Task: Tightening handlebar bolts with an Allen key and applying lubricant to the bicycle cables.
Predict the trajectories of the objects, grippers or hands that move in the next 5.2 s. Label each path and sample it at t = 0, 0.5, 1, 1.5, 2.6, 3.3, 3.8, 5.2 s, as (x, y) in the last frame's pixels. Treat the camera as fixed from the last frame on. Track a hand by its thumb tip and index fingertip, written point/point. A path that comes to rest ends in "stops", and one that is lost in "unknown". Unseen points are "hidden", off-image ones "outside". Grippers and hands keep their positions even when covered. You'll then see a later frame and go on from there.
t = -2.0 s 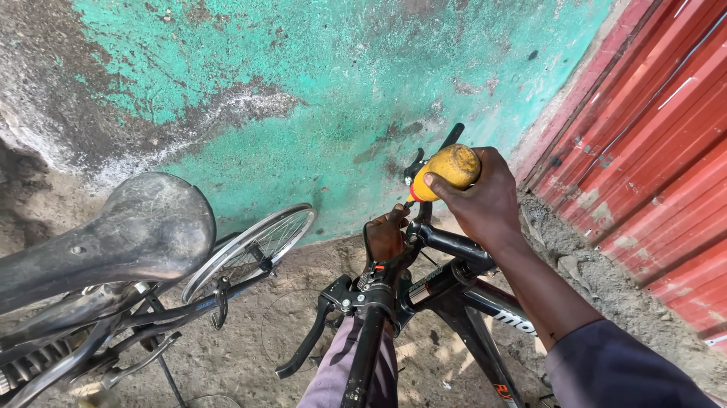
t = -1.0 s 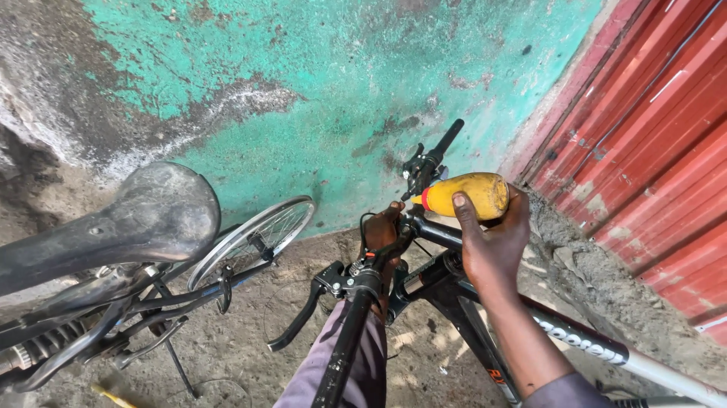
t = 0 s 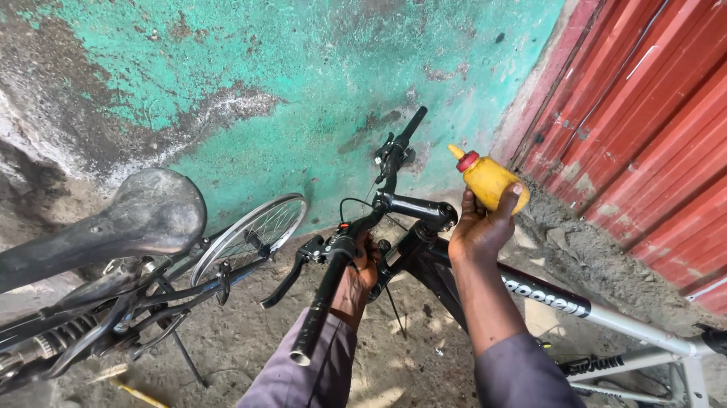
yellow lubricant squeeze bottle with red cap: (492, 182) (462, 242) (474, 210) (492, 252) (511, 264) (484, 271) (468, 267) (477, 267)
bicycle cable with black housing: (383, 278) (367, 277) (388, 280) (395, 275) (422, 337) (402, 276) (399, 267) (424, 271)
left hand: (365, 231)/(367, 238) (350, 232)/(352, 230) (385, 247)/(388, 246) (389, 258)/(390, 256) (406, 319)/(414, 320) (377, 253)/(381, 248) (380, 237)/(386, 241) (417, 260)/(422, 272)
right hand: (520, 187)/(502, 187) (500, 254)/(472, 237) (506, 222)/(481, 214) (533, 258)/(508, 247) (544, 272)/(519, 255) (517, 269)/(500, 260) (494, 266)/(483, 259) (492, 264)/(500, 261)

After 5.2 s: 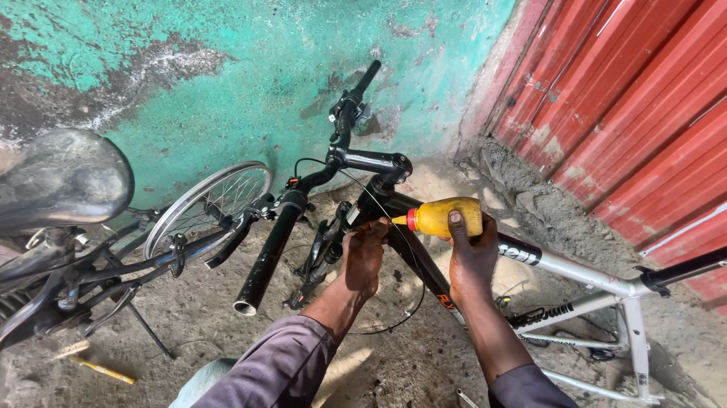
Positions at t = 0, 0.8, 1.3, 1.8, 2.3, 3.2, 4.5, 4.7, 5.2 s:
yellow lubricant squeeze bottle with red cap: (444, 218) (498, 247) (519, 261) (541, 268) (552, 268) outside outside outside outside
bicycle cable with black housing: (392, 224) (418, 250) (427, 262) (435, 272) (445, 275) (475, 265) (477, 278) (471, 290) (475, 279)
left hand: (384, 213)/(390, 225) (414, 249)/(419, 252) (430, 269)/(432, 265) (437, 277)/(439, 272) (445, 281)/(447, 274) (475, 271)/(479, 264) (451, 280)/(462, 272) (470, 295)/(470, 289) (464, 265)/(464, 260)
right hand: (457, 213)/(467, 211) (485, 241)/(490, 241) (496, 256)/(501, 257) (500, 260)/(503, 268) (506, 258)/(513, 269) (696, 294)/(678, 278) outside (591, 363)/(595, 357) (481, 297)/(469, 311)

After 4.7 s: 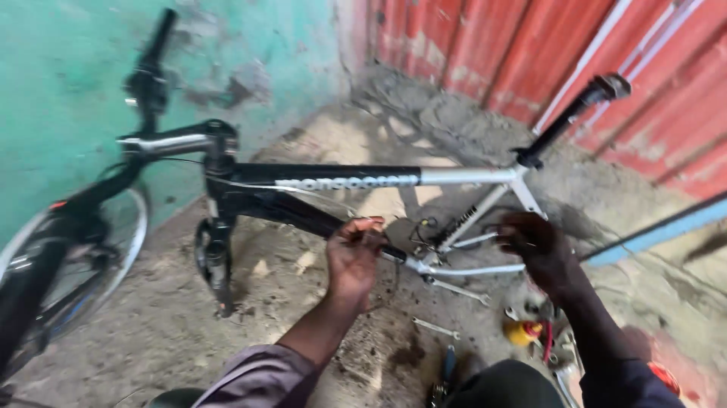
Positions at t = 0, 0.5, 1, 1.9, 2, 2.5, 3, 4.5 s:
bicycle cable with black housing: (369, 224) (363, 214) (362, 230) (358, 214) (355, 210) (360, 215) (374, 208) (367, 212)
left hand: (370, 230)/(368, 224) (344, 205)/(341, 201) (341, 214)/(344, 195) (333, 221)/(338, 208) (325, 217)/(328, 205) (340, 209)/(343, 198) (331, 209)/(346, 202) (370, 279)/(332, 279)
right hand: (504, 234)/(507, 226) (378, 228)/(374, 246) (380, 232)/(376, 243) (369, 228)/(361, 223) (370, 227)/(362, 224) (379, 230)/(373, 241) (386, 221)/(379, 236) (383, 221)/(385, 225)

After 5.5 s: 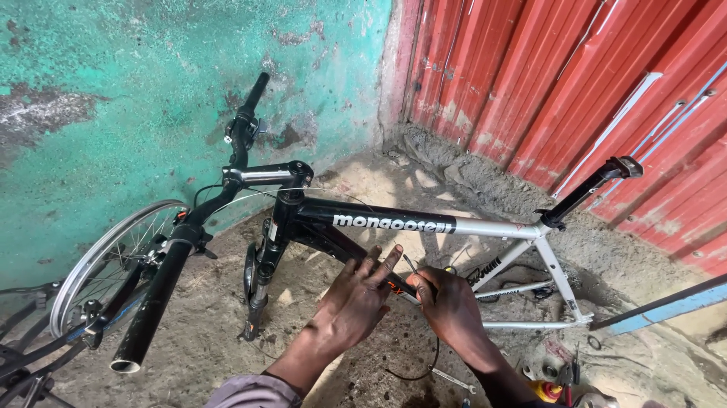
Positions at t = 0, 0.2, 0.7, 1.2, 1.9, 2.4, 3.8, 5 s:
left hand: (385, 307)/(380, 293) (390, 293)/(390, 266) (389, 306)/(412, 295) (390, 301)/(412, 299) (393, 300)/(413, 298) (396, 320)/(390, 323) (405, 297)/(402, 254) (407, 298)/(400, 247)
right hand: (422, 280)/(411, 280) (421, 282)/(412, 279) (428, 275)/(419, 280) (421, 289)/(407, 266) (428, 279)/(415, 267) (429, 268)/(416, 264) (425, 269)/(411, 270) (418, 282)/(409, 277)

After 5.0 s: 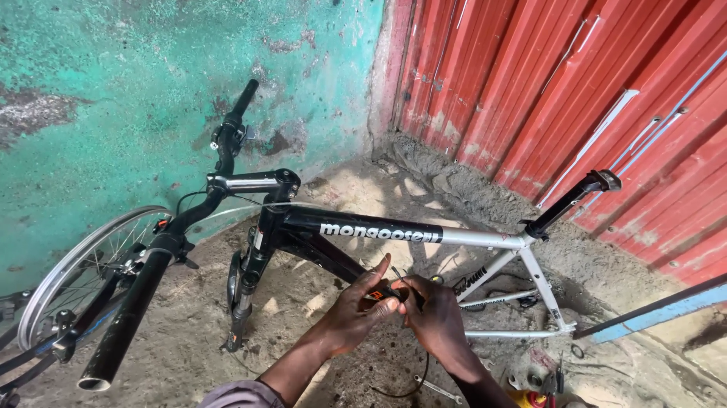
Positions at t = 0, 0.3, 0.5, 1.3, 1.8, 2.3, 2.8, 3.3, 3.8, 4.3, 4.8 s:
bicycle cable with black housing: (399, 275) (390, 280) (381, 281) (397, 292) (395, 291) (385, 288) (395, 283) (406, 271) (404, 273) (405, 271) (379, 281)
left hand: (395, 306)/(389, 254) (381, 283)/(393, 268) (372, 271)/(378, 269) (366, 297)/(385, 252) (368, 309)/(381, 253) (345, 301)/(378, 259) (398, 299)/(402, 258) (343, 252)/(362, 241) (333, 254)/(359, 238) (385, 293)/(376, 249) (371, 267)/(375, 261)
right hand: (407, 290)/(397, 284) (394, 298)/(389, 286) (393, 309)/(395, 283) (404, 287)/(395, 287) (404, 292)/(394, 290) (390, 302)/(387, 292) (388, 301)/(382, 299) (407, 288)/(396, 285) (405, 288)/(395, 288) (407, 289)/(400, 282) (387, 300)/(381, 303)

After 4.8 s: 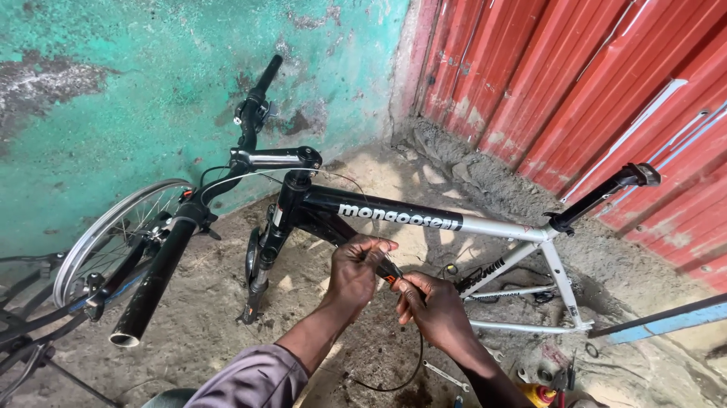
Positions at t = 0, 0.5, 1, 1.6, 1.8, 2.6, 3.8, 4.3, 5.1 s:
bicycle cable with black housing: (394, 267) (393, 269) (397, 271) (397, 274) (401, 272) (411, 267) (408, 267) (411, 267) (399, 274)
left hand: (387, 252)/(392, 247) (379, 239)/(381, 229) (390, 244)/(388, 241) (366, 234)/(371, 236) (367, 230)/(378, 226) (411, 273)/(403, 234) (405, 284)/(404, 268) (403, 288)/(402, 282) (382, 250)/(384, 246)
right hand: (400, 287)/(394, 289) (400, 299)/(392, 303) (402, 296)/(395, 302) (403, 295)/(395, 302) (403, 295)/(395, 299) (413, 285)/(400, 281) (411, 289)/(408, 271) (413, 293)/(423, 267) (402, 294)/(395, 290)

